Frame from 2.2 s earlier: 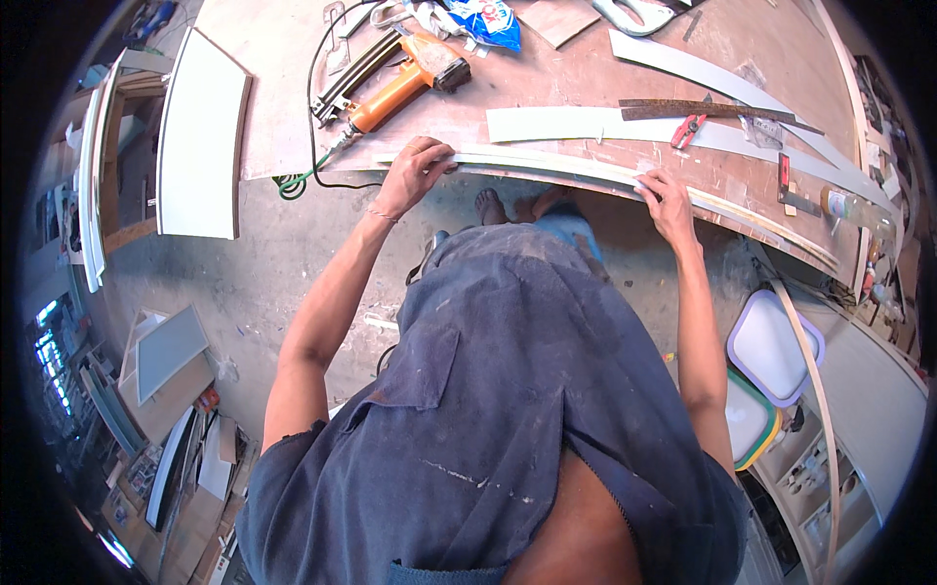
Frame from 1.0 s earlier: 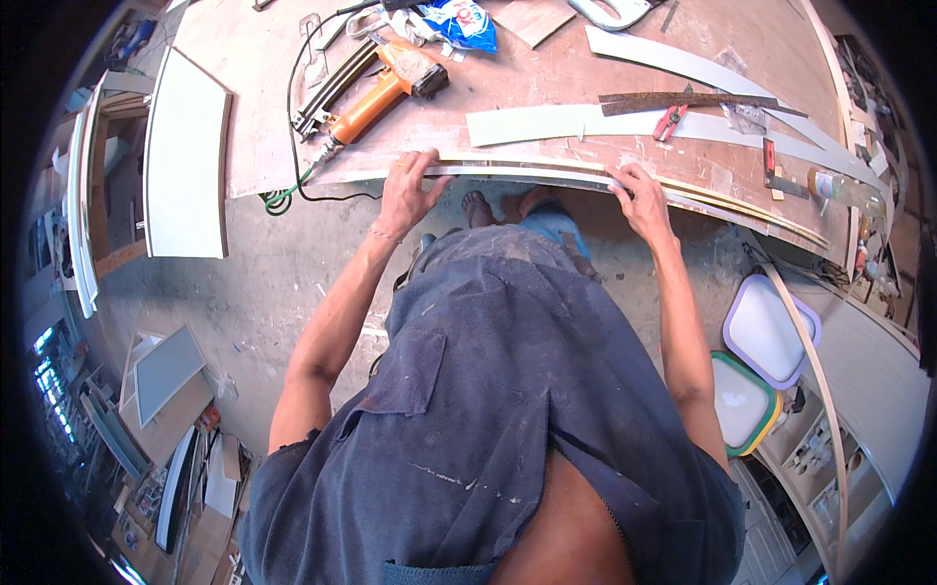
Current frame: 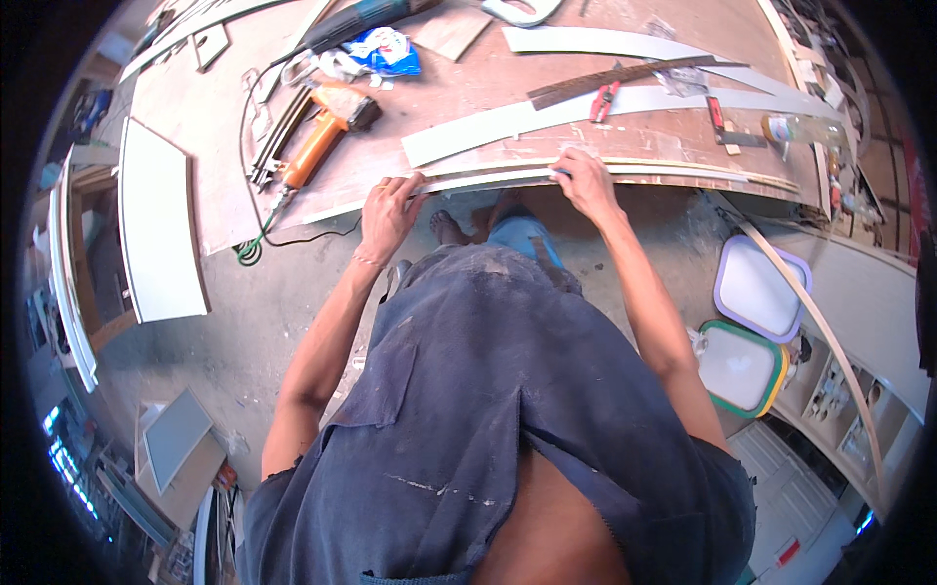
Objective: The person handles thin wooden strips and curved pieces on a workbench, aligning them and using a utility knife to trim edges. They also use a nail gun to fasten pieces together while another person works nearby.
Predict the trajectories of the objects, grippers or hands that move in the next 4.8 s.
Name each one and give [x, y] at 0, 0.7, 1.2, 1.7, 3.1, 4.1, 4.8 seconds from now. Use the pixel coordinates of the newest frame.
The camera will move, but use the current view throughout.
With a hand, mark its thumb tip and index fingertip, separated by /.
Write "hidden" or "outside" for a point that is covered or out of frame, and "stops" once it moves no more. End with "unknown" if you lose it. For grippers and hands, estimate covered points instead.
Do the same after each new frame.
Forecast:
thin wooden strip with white facing: [534, 168] [565, 165] [596, 164] [606, 167] [627, 169] stops
thin wooden strip: [534, 162] [560, 160] [595, 159] [605, 162] [627, 165] stops
narrow white laminate strip: [483, 180] [538, 173] [577, 170] [556, 175] [580, 179] [568, 179] [570, 177]
left hand: [423, 195]/[421, 178] [517, 181]/[513, 172] [566, 182]/[566, 162] [585, 181]/[587, 171] [594, 184]/[595, 175] [645, 177]/[637, 176] [649, 179]/[648, 171]
right hand: [555, 175]/[555, 168] [571, 176]/[569, 164] [617, 172]/[612, 166] [628, 179]/[626, 170] [675, 185]/[678, 173] [660, 173]/[666, 173] [669, 181]/[672, 166]

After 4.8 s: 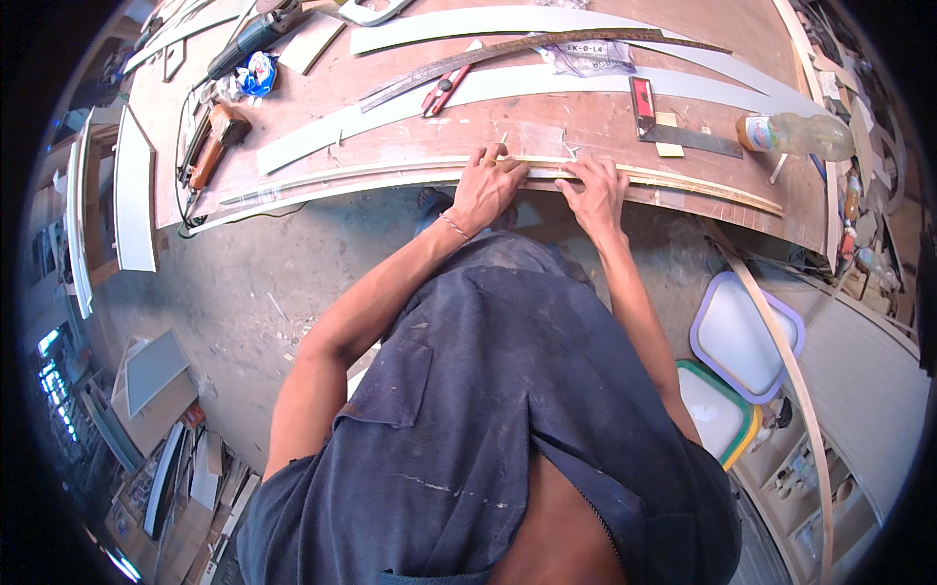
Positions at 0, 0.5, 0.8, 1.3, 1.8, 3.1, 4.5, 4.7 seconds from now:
thin wooden strip with white facing: [498, 167] [497, 157] [471, 155] [490, 132] [483, 145] [480, 143] [478, 164] [479, 165]
thin wooden strip: [498, 159] [497, 151] [463, 151] [481, 128] [477, 139] [482, 139] [498, 129] [498, 129]
narrow white laminate strip: [410, 178] [409, 181] [367, 186] [381, 194] [373, 176] hidden hidden hidden
left hand: [521, 181]/[521, 171] [518, 179]/[519, 169] [519, 181]/[523, 170] [511, 182]/[516, 165] [471, 172]/[484, 152] [438, 149]/[447, 135] [351, 183]/[347, 162] [362, 180]/[345, 156]
right hand: [561, 184]/[565, 164] [560, 184]/[567, 146] [563, 168]/[568, 146] [560, 122]/[568, 107] [613, 160]/[615, 145] unknown

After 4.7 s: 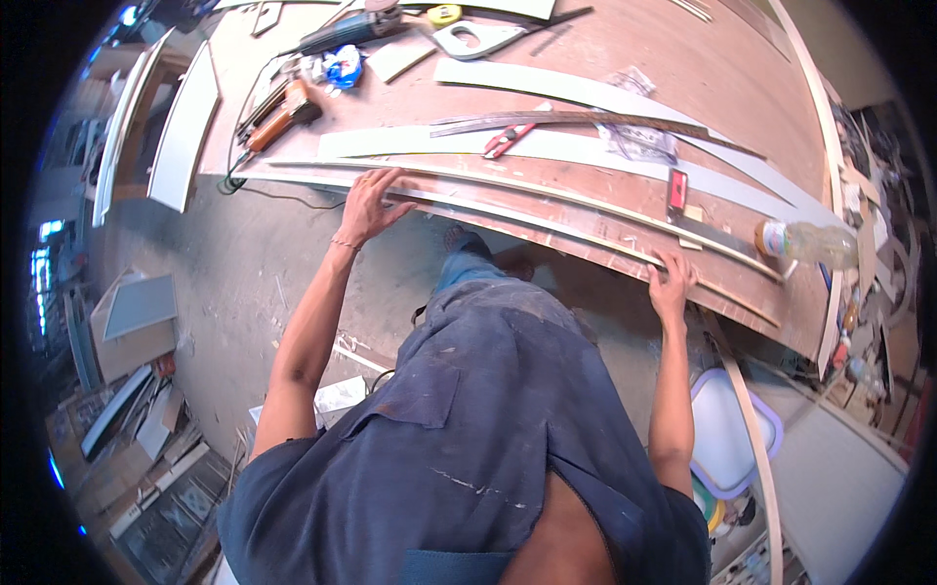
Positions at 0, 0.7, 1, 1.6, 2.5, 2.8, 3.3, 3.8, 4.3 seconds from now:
red utility knife: [507, 140] [515, 137] [531, 150] [542, 191] [567, 252] stops
thin wooden strip with white facing: [520, 216] [581, 235] stops
left hand: [410, 199]/[402, 172] [503, 146]/[487, 145] [512, 157]/[515, 168] [528, 200]/[540, 218] [566, 259]/[566, 277] stops
right hand: [651, 268]/[657, 252] [670, 248]/[686, 228] [610, 214]/[618, 200] [606, 200]/[610, 190] [695, 215]/[693, 199] [710, 226]/[707, 204] [718, 240]/[719, 219] [714, 240]/[714, 220] [710, 240]/[711, 222]

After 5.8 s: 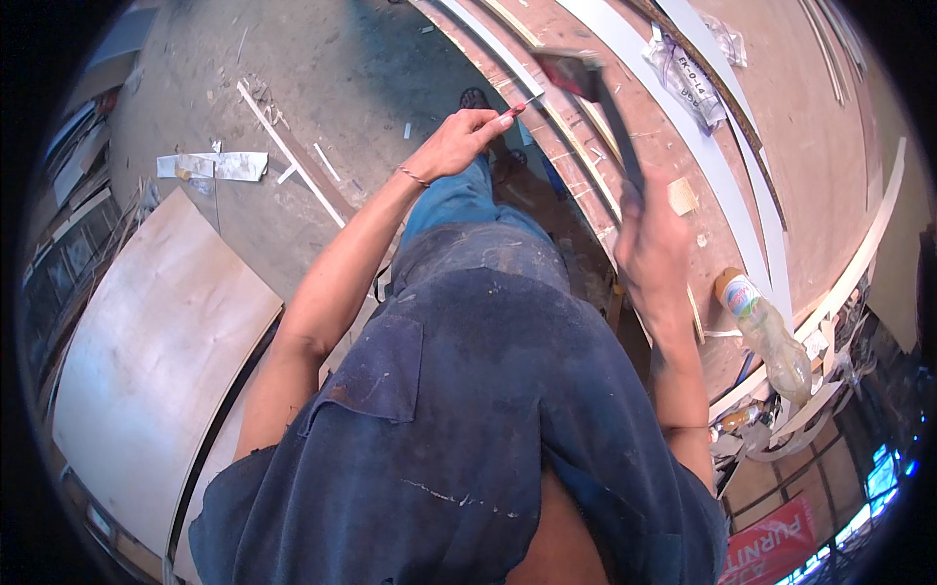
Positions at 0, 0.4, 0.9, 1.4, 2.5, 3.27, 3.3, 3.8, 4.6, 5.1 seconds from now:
red utility knife: [515, 111] [516, 110] [513, 108] [510, 107] outside stops
try square with red handle: [593, 85] [618, 89] [665, 87] stops
thin wooden strip with white facing: [545, 102] [545, 102] [545, 102] [539, 101] [545, 93] [548, 117] [549, 116] [489, 88] stops
left hand: [510, 120]/[493, 138] [511, 120]/[493, 142] [509, 113]/[488, 134] [507, 115]/[486, 138] [537, 49]/[544, 1] [466, 72]/[452, 35] [454, 63]/[437, 28] outside outside outside
right hand: [629, 198]/[633, 158] [632, 195]/[642, 164] [672, 143]/[696, 120] [540, 114]/[550, 112] [541, 113]/[544, 109] [574, 168]/[590, 152] [579, 164]/[595, 150] outside outside outside

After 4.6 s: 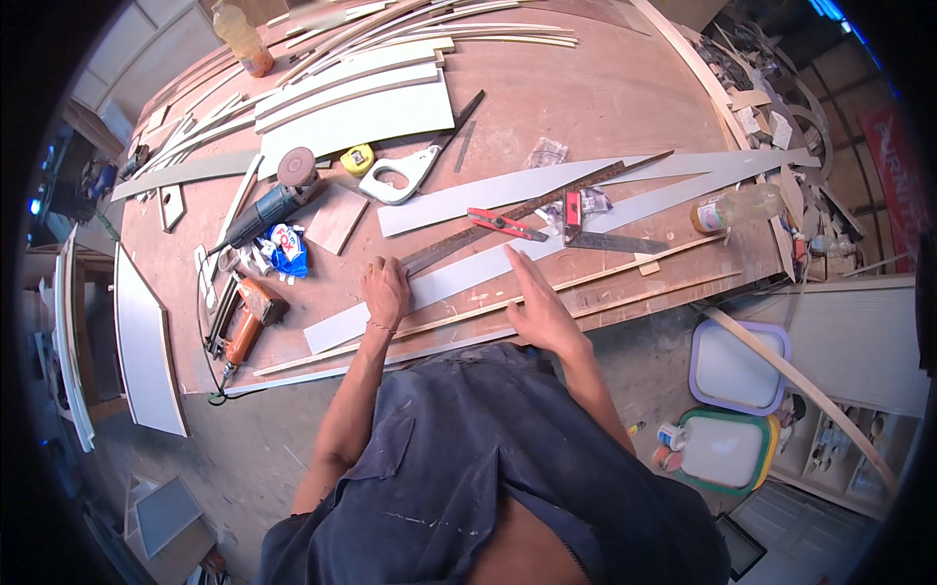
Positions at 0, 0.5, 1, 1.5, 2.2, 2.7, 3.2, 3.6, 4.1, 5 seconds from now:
long dark metal ruler: [534, 203] [534, 203] [532, 204] [533, 203] [499, 204] [485, 212] [478, 205] [475, 195] [466, 202] hidden
thin wooden strip with white facing: [498, 335] [498, 335] [498, 335] [498, 335] [498, 335] [498, 335] [498, 335] [498, 335] [498, 335] [525, 321]
narrow white laminate strip: hidden hidden hidden [453, 222] [719, 59] [764, 189] [773, 312] [764, 386] [778, 343] [633, 305]
left hand: [402, 269]/[397, 265] [399, 285]/[389, 260] [409, 292]/[392, 262] [412, 287]/[400, 262] [397, 279]/[380, 257] [374, 287]/[372, 273] [375, 267]/[368, 264] [363, 269]/[356, 259] [383, 263]/[366, 255] [552, 324]/[550, 311]
right hand: [511, 300]/[511, 249] [430, 259]/[419, 241] [411, 259]/[402, 251] [405, 226]/[403, 223] unknown

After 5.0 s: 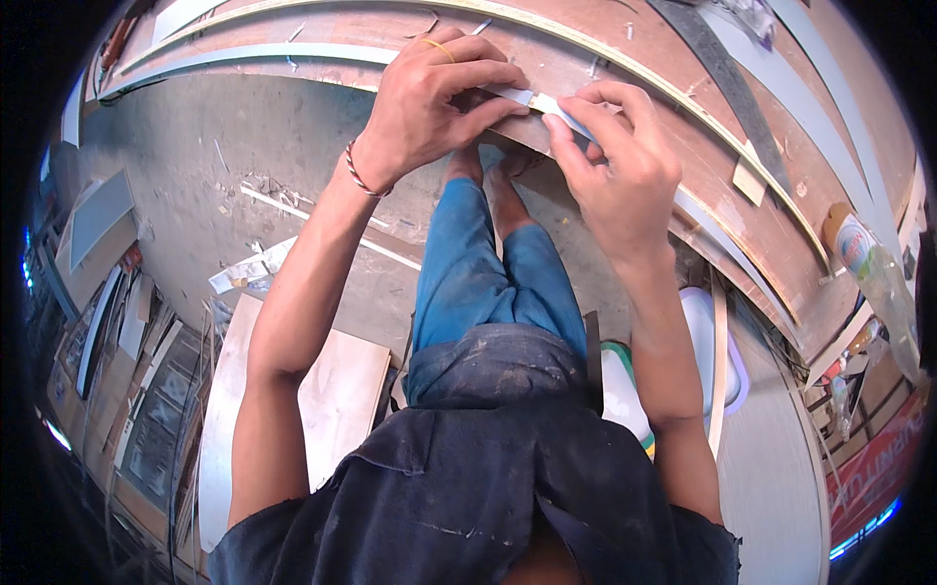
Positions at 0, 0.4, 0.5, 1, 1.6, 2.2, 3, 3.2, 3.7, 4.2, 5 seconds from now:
thin wooden strip with white facing: [512, 99] [524, 94] [521, 93] [516, 97] [497, 106] [487, 100] [490, 108] [490, 109] [464, 106] [490, 101] [480, 61]
narrow white laminate strip: [688, 208] [680, 202] [679, 196] [676, 194] [687, 211] [670, 180] [667, 183] [671, 184] [670, 181] [674, 190] [729, 223]
left hand: [509, 105]/[520, 78] [508, 102]/[517, 76] [507, 101]/[517, 76] [511, 110]/[526, 80] [509, 107]/[528, 86] [502, 107]/[526, 81] [503, 111]/[520, 88] [506, 110]/[520, 89] [506, 105]/[528, 72] [526, 108]/[517, 80] [509, 72]/[503, 61]
right hand: [559, 122]/[568, 110] [553, 121]/[561, 108] [552, 120]/[558, 107] [547, 119]/[554, 112] [566, 151]/[575, 115] [689, 206]/[697, 192] [682, 206]/[699, 189] [689, 211]/[710, 190] [685, 207]/[698, 194] [678, 203]/[686, 194] [663, 180]/[674, 165]

